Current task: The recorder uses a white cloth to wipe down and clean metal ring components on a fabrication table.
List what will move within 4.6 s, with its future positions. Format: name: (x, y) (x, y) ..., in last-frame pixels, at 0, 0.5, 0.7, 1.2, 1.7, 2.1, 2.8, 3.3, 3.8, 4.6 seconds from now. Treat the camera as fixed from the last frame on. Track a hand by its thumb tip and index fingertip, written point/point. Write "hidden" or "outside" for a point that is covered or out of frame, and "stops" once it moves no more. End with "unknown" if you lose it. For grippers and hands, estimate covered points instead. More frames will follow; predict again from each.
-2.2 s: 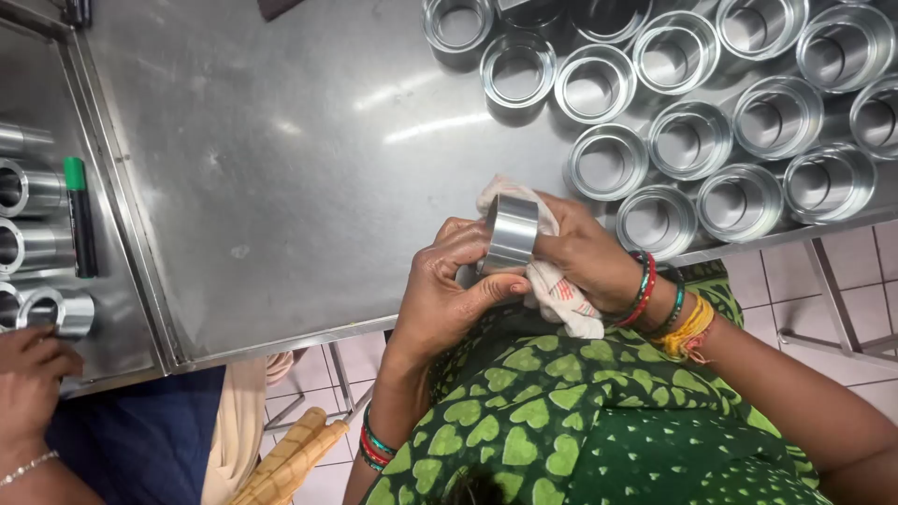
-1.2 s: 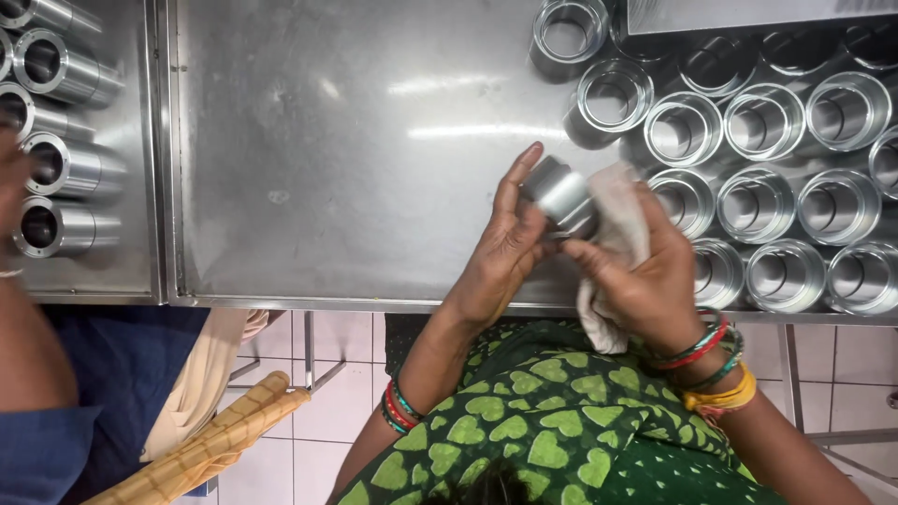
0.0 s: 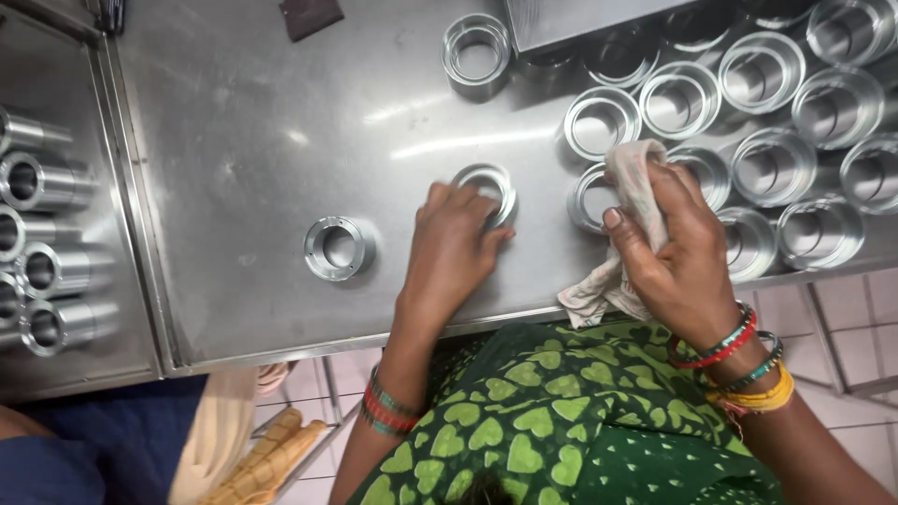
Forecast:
white cloth with red print: (629, 210) (573, 288) (530, 235) (595, 203) (585, 225) (549, 255) (648, 207) (533, 207) (531, 239) (584, 232)
machined metal ring: (483, 195) (549, 252) (535, 254) (544, 221) (521, 204) (489, 220) (385, 177) stops
machined metal ring: (477, 50) (477, 50) (477, 50) (477, 50) (477, 50) (477, 50) (477, 50) (505, 207) (524, 263) (493, 228)
left hand: (510, 235)/(499, 212) (549, 307)/(551, 276) (557, 286)/(558, 262) (538, 267)/(526, 227) (521, 225)/(513, 149) (422, 187)/(503, 159) (467, 146)/(500, 76) (513, 231)/(506, 210) (548, 283)/(552, 259) (497, 255)/(472, 162)
right hand: (607, 215)/(620, 164) (552, 261)/(521, 215) (558, 256)/(526, 215) (575, 234)/(564, 173) (544, 253)/(549, 183) (550, 286)/(520, 255) (611, 215)/(635, 154) (554, 232)/(529, 191) (555, 263)/(525, 215) (545, 258)/(550, 187)

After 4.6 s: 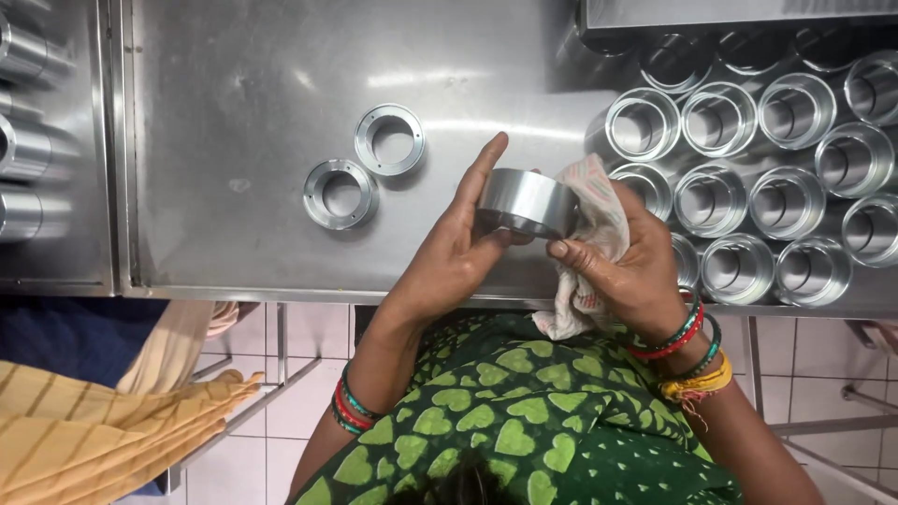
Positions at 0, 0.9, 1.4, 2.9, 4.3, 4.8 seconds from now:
white cloth with red print: (596, 231) (740, 179) (812, 205) (598, 205) (821, 234) (695, 250)
machined metal ring: (528, 203) (473, 208) (411, 212) stops
machined metal ring: (640, 192) (640, 192) (640, 192) (559, 218) (447, 155) (447, 155)
machined metal ring: (679, 264) (679, 264) (679, 264) (679, 264) (679, 264) (609, 211)
left hand: (508, 238)/(503, 137) (490, 196)/(498, 164) (559, 241)/(602, 212) (554, 271)/(537, 232) (510, 206)/(543, 173) (596, 255)/(584, 221)
right hand: (554, 250)/(569, 181) (698, 174)/(735, 143) (755, 192)/(822, 148) (585, 225)/(588, 165) (776, 216)/(813, 195) (681, 253)/(692, 203)

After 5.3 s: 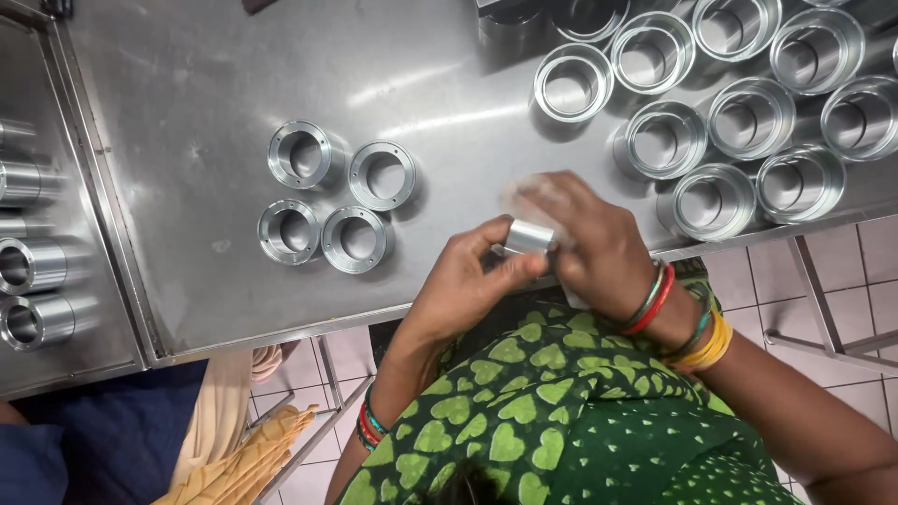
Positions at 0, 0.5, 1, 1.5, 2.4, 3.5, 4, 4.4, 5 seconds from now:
white cloth with red print: (536, 208) (568, 182) (546, 226) (572, 217) (558, 191) (595, 191) (592, 188) (600, 192) (532, 213)
machined metal ring: (529, 237) (519, 209) (469, 202) (464, 215) (406, 232) stops
machined metal ring: (572, 83) (572, 83) (572, 83) (572, 83) (518, 184) (526, 182) (523, 167) (544, 156) (541, 150)
left hand: (543, 267)/(544, 251) (527, 261)/(517, 227) (483, 212)/(472, 145) (514, 224)/(481, 158) (539, 217)/(523, 188) (517, 215)/(512, 147) (506, 215)/(492, 110) (505, 186)/(513, 114) (503, 188)/(515, 127)
right hand: (568, 241)/(519, 184) (554, 213)/(538, 163) (501, 247)/(504, 176) (533, 215)/(533, 181) (596, 212)/(582, 151) (551, 214)/(559, 145) (547, 208)/(564, 134) (557, 191)/(567, 136) (541, 221)/(540, 183)

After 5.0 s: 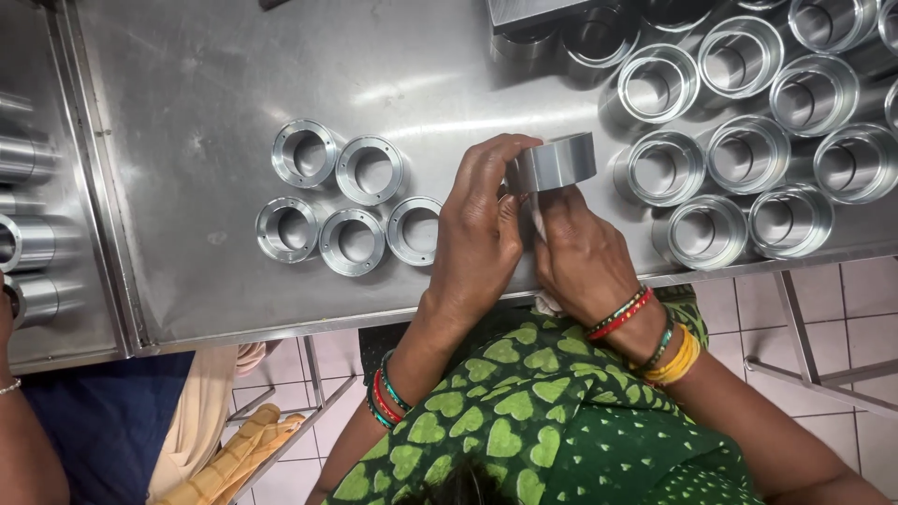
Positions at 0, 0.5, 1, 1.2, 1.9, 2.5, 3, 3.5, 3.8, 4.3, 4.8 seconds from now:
white cloth with red print: (539, 224) (580, 232) (587, 225) (594, 226) (569, 281) (600, 204) (598, 212) (541, 242) (516, 255) (644, 233) (633, 223)
machined metal ring: (553, 163) (480, 172) (425, 173) stops
machined metal ring: (523, 42) (523, 42) (523, 42) (518, 60) (546, 232) (557, 208) (529, 184) (503, 189) (517, 192) (513, 223) (466, 226)
left hand: (514, 198)/(531, 139) (460, 172)/(462, 127) (510, 121)/(542, 45) (511, 113)/(527, 66) (546, 281)/(546, 253) (551, 270)/(538, 227) (512, 230)/(511, 119) (474, 166)/(517, 127) (522, 210)/(507, 100) (553, 252)/(536, 150) (505, 243)/(453, 178)
right hand: (547, 233)/(549, 195) (600, 261)/(562, 211) (563, 247)/(580, 178) (576, 239)/(589, 186) (548, 248)/(524, 192) (584, 220)/(576, 157) (554, 226)/(572, 159) (536, 247)/(520, 213) (536, 260)/(514, 210) (638, 240)/(622, 188) (625, 235)/(610, 188)

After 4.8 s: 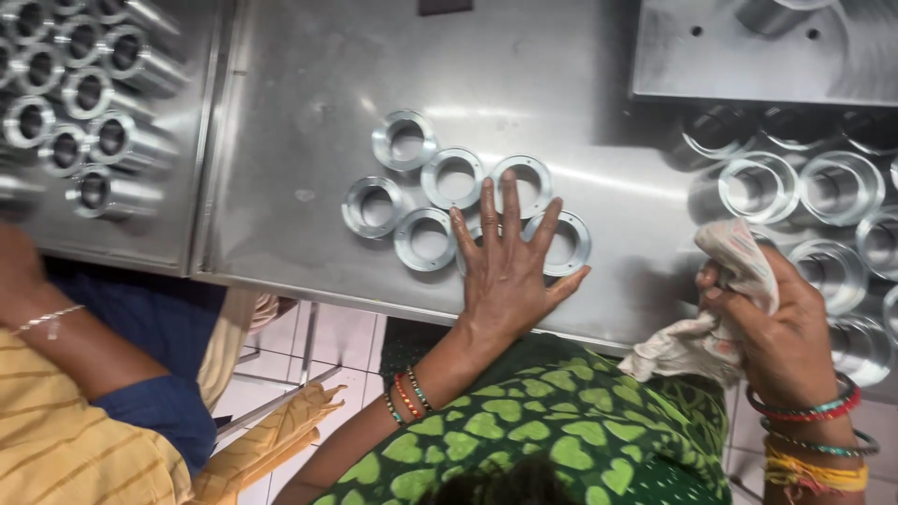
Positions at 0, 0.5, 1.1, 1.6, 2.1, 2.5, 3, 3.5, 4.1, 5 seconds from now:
white cloth with red print: (723, 288) (699, 294) outside (659, 286) (692, 275) (723, 274) (733, 291) (645, 272) (770, 317) (789, 320)
machined metal ring: (373, 206) (304, 181) (331, 189) stops
machined metal ring: (404, 140) (356, 106) (358, 93) stops
machined metal ring: (427, 238) (342, 225) (368, 232) stops
machined metal ring: (453, 180) (412, 131) (415, 109) stops
machined metal ring: (477, 241) (359, 165) (381, 165) stops
machined metal ring: (521, 187) (458, 179) (457, 151) stops
machined metal ring: (558, 243) (496, 226) (421, 206) stops
machined metal ring: (781, 323) (781, 323) (732, 320) (628, 294) (665, 302) (673, 282) (672, 242) (628, 251) (447, 221) (459, 230)
left hand: (585, 271)/(556, 196) (487, 199)/(448, 136) (673, 353)/(739, 351) (644, 307)/(647, 291) (672, 332)/(668, 310) (666, 337)/(657, 291) (656, 255)/(683, 182) (632, 223)/(647, 182) (518, 240)/(537, 213) (728, 314)/(706, 303)
right hand: (711, 297)/(709, 249) (686, 282)/(700, 232) outside (669, 306)/(683, 266) (682, 309)/(686, 251) (700, 295)/(714, 236) (679, 289)/(709, 240) (647, 305)/(629, 253) (810, 291)/(753, 257) outside/(865, 291)

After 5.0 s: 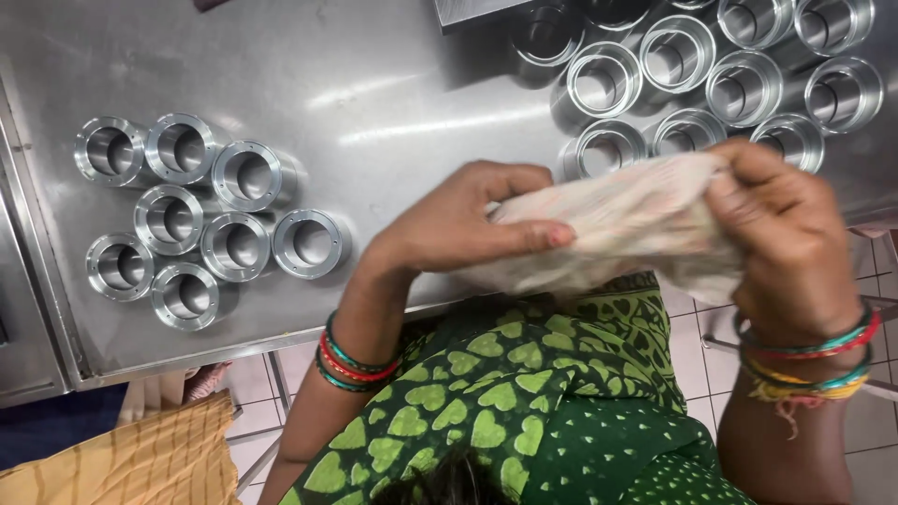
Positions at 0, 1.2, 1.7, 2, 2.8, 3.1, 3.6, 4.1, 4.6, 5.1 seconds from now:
white cloth with red print: (624, 224) (632, 305) (592, 203) (535, 216) (597, 190) (599, 205) (521, 244) (592, 214) (588, 169) (524, 196)
machined metal ring: (610, 150) (582, 159) (515, 211) (519, 232) (546, 195) (526, 175) (493, 183) (335, 185) stops
machined metal ring: (546, 35) (546, 35) (546, 35) (546, 35) (546, 35) (546, 35) (546, 35) (546, 35) (506, 168) (517, 229)
left hand: (564, 243)/(557, 233) (558, 217)/(587, 189) (522, 240)/(512, 222) (520, 288)/(516, 262) (527, 241)/(518, 198) (508, 202)/(491, 123) (511, 189)/(507, 125) (460, 154)/(499, 92) (511, 207)/(501, 183) (523, 266)/(522, 241)
right hand: (708, 177)/(679, 171) (651, 299)/(624, 282) (569, 235)/(576, 199) (513, 235)/(496, 199) (564, 210)/(579, 154) (550, 217)/(569, 157) (517, 273)/(496, 242) (564, 227)/(562, 189) (575, 209)/(577, 175) (534, 235)/(510, 187)

